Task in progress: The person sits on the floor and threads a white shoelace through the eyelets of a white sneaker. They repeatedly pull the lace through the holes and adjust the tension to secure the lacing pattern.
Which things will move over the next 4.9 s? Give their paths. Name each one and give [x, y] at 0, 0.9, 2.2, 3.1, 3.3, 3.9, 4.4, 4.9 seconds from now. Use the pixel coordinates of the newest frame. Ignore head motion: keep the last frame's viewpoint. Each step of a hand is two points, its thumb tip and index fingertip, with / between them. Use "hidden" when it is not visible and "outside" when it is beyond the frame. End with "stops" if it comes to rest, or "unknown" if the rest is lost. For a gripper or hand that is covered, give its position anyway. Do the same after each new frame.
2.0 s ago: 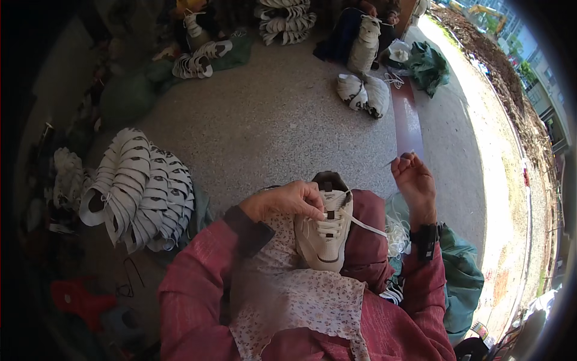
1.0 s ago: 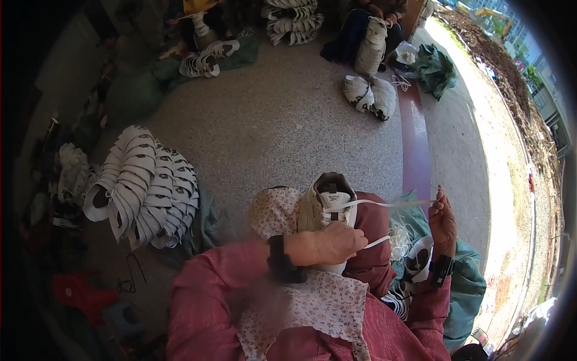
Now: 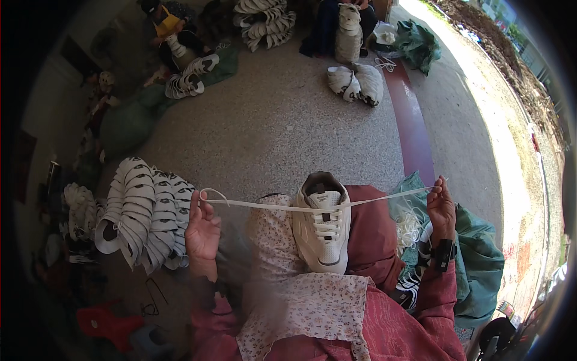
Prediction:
white shoelace: [326, 211] [330, 217] [328, 223] [325, 219] [323, 217] [320, 212] [307, 211] [309, 214]
left hand: [196, 211]/[196, 191] [336, 197]/[338, 195] [335, 206]/[336, 202] [264, 201]/[261, 197] [285, 239]/[289, 231] [215, 186]/[224, 179] [167, 193]/[174, 184] [164, 195]/[171, 186]
right hand: [446, 183]/[441, 177] [352, 207]/[350, 209] [345, 204]/[340, 193] [356, 204]/[349, 198] [352, 214]/[348, 211] [355, 196]/[355, 192] [335, 210]/[329, 206] [343, 206]/[335, 204]

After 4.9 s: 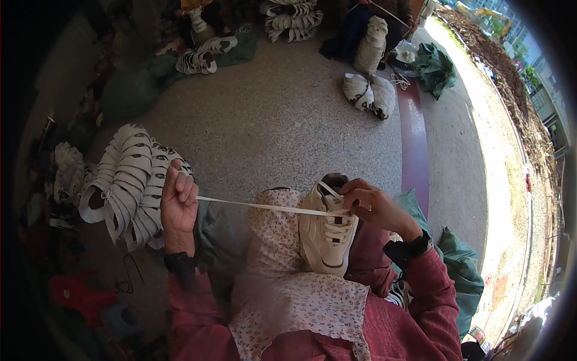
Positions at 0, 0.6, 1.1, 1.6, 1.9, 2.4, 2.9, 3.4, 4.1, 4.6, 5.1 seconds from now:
white shoelace: [325, 214] [318, 213] [317, 215] [327, 222] [333, 223] [334, 227] [332, 228] [341, 213] [341, 208] [338, 214] [335, 211]
left hand: [170, 169]/[179, 161] [121, 194]/[111, 193] [124, 209]/[130, 214] [288, 206]/[290, 207] [312, 211]/[308, 208] [319, 209]/[312, 206] [319, 211]/[321, 196] [334, 224]/[328, 212] [332, 215]/[322, 211] [321, 221]/[312, 215] [322, 209]/[315, 207]
right hand: [354, 211]/[348, 208] [355, 214]/[345, 213] [351, 219]/[349, 214] [340, 223]/[339, 219] [335, 208]/[332, 206] [333, 214]/[327, 207] [328, 211]/[324, 206] [350, 178]/[342, 186] [422, 171]/[420, 171] [358, 223]/[359, 214] [346, 228]/[350, 197]

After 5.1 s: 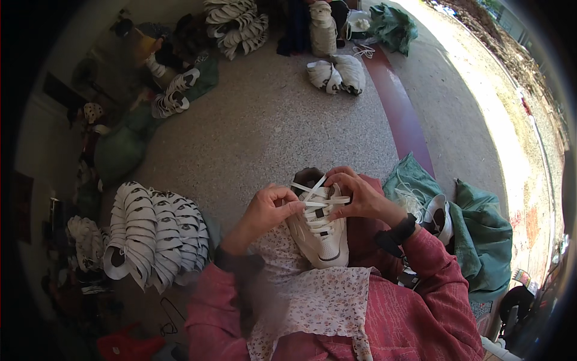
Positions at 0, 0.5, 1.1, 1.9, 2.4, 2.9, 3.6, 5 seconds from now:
white sneaker upper: [319, 221] [320, 225] [282, 239] [238, 256] [244, 258] [313, 236] hidden hidden
white shoelace: [317, 205] [323, 215] [270, 234] [210, 256] [224, 257] [309, 226] hidden hidden
white sneaker upper: hidden hidden [325, 227] [319, 226] [339, 195] [422, 167] [315, 221] [323, 218]
left hand: [301, 207]/[297, 207] [325, 199]/[313, 189] [261, 228]/[253, 213] [205, 251]/[190, 227] [213, 252]/[199, 228] [312, 211]/[313, 189] [265, 182]/[271, 177] [312, 200]/[308, 179]
right hand: [333, 218]/[329, 186] [336, 228]/[340, 199] [328, 195]/[328, 188] [336, 193]/[328, 181] [360, 150]/[362, 145] [409, 164]/[403, 152] [327, 171]/[317, 159] [419, 200]/[415, 194]

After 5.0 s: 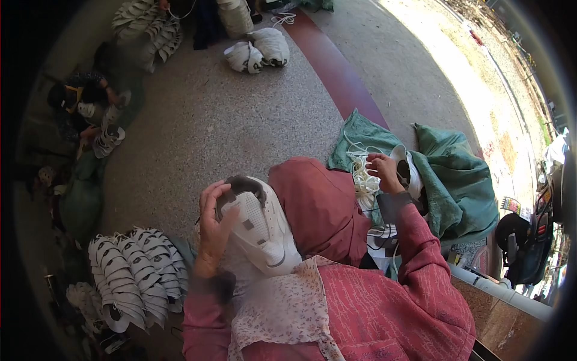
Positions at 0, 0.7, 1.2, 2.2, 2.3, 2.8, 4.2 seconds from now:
white shoelace: hidden [366, 183] [385, 162] [211, 267] [198, 282] [252, 236] [275, 248]
left hand: [239, 211]/[230, 189] [231, 206]/[233, 196] [229, 207]/[235, 194] [182, 306]/[198, 302] [143, 326]/[166, 329] [140, 298]/[140, 289] [185, 214]/[186, 202]
right hand: [371, 161]/[366, 156] [364, 179]/[365, 177] [400, 141]/[395, 143] [264, 217]/[270, 211] [295, 204]/[298, 215] [434, 129]/[437, 138] [333, 119]/[325, 113]

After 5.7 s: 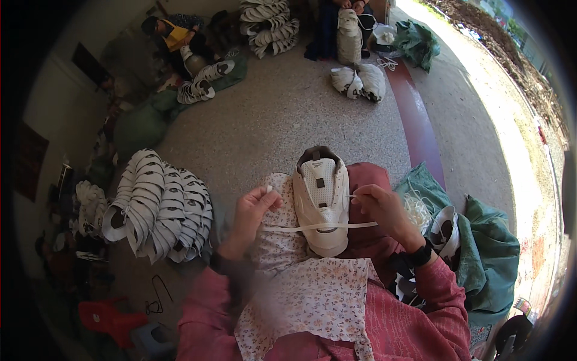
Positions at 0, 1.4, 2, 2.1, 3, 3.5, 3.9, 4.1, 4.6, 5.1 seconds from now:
white shoelace: [320, 227] [325, 226] [324, 225] [324, 225] [304, 206] [337, 206] [341, 205] [324, 206] [311, 209] [308, 213]
left hand: [272, 192]/[279, 195] [318, 215]/[320, 207] [317, 216]/[316, 203] [317, 215]/[314, 202] [238, 204]/[233, 203] [306, 209]/[295, 206] [246, 212]/[242, 213] [185, 214]/[184, 218] [161, 229]/[163, 223] [134, 270]/[133, 268]
right hand: [361, 199]/[360, 193] [337, 211]/[337, 207] [337, 211]/[335, 203] [339, 209]/[337, 203] [338, 209]/[337, 199] [405, 204]/[399, 220] [507, 205]/[505, 206] [504, 208]/[503, 205] [464, 201]/[459, 199] [357, 228]/[358, 222]

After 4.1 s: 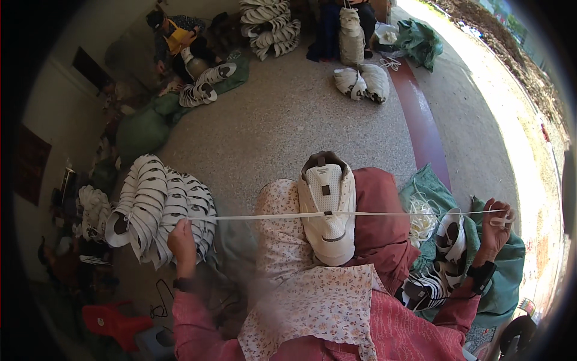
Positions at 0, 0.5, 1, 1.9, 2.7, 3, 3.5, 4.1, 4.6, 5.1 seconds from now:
white shoelace: [330, 214] [317, 216] [313, 218] [325, 214] [324, 214] [326, 213] [341, 218] [344, 205] [348, 220] [351, 218]
left hand: [189, 222]/[188, 225] [165, 236]/[167, 230] [139, 276]/[137, 274] [151, 267]/[149, 261] [146, 254]/[145, 246] [181, 204]/[185, 189] [332, 208]/[335, 199] [336, 214]/[339, 209] [342, 209]/[348, 202] [345, 205]/[342, 200]
right hand: [511, 212]/[510, 208] [470, 204]/[465, 202] [364, 236]/[365, 229] [487, 218]/[489, 207] [470, 206]/[466, 201] [402, 192]/[400, 190] [351, 215]/[355, 218] [348, 215]/[344, 194] [349, 212]/[351, 198] [347, 209]/[350, 198]

